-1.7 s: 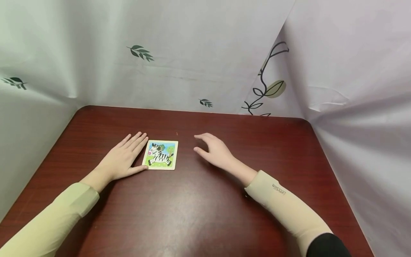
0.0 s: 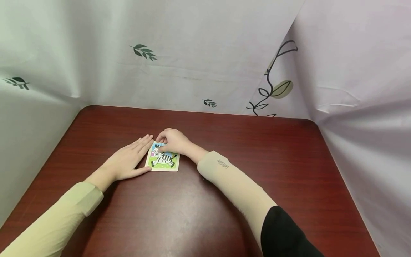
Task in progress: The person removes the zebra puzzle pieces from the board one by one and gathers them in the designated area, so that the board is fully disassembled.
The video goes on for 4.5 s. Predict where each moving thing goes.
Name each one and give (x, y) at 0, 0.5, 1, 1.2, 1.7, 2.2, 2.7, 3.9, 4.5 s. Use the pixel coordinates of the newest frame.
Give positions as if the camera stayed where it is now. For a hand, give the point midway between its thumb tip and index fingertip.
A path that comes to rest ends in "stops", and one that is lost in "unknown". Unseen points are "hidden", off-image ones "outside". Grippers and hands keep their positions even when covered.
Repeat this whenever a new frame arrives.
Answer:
blue puzzle piece with zebra head: (157, 146) (157, 146) (157, 146) (157, 146) (162, 142) (185, 138) (196, 142) stops
right hand: (152, 147) (152, 147) (152, 145) (152, 145) (158, 139) (182, 135) (193, 139) (196, 139) (184, 137)

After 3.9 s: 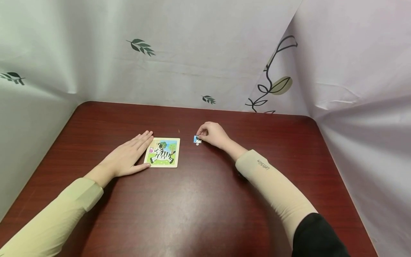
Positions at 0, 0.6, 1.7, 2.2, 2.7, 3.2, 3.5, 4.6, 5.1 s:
right hand: (195, 136) (183, 134) (156, 142) (153, 146) (155, 145) (154, 145) stops

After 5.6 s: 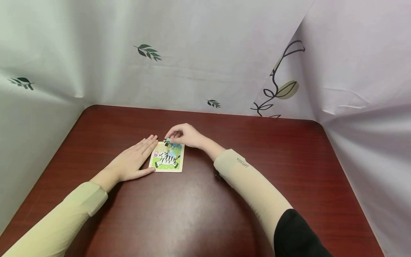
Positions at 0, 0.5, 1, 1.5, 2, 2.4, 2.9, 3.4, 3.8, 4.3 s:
blue puzzle piece with dark green tree: (170, 141) (193, 138) (213, 140) (219, 143) stops
right hand: (163, 140) (187, 135) (209, 138) (215, 140) (215, 142) (215, 140) (207, 137) (187, 141) (176, 145) (169, 148)

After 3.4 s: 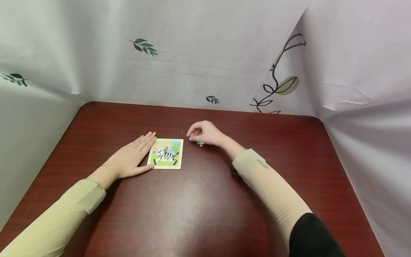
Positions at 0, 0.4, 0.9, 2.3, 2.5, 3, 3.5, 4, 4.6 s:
right hand: (185, 138) (174, 142) (167, 146) (168, 149) (168, 148) (168, 148) (168, 147) (170, 147) (169, 141)

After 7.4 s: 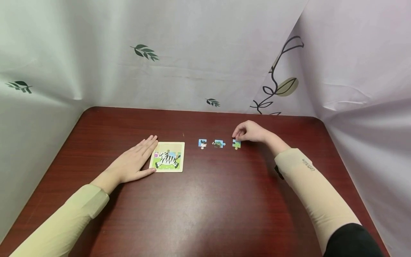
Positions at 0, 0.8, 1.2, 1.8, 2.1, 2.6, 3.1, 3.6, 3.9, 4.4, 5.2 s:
right hand: (233, 139) (207, 139) (187, 142) (167, 152) (161, 153) (155, 154) (154, 156) (154, 156) (154, 155) (153, 153) (153, 158)

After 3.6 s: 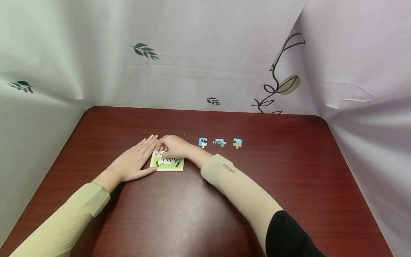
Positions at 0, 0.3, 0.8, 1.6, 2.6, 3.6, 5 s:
puzzle piece with pink zebra muzzle: (159, 154) (159, 154) (157, 154) (158, 155) (158, 155) (174, 145) (179, 147)
right hand: (155, 155) (155, 154) (154, 152) (153, 157) (154, 158) (169, 149) (174, 151)

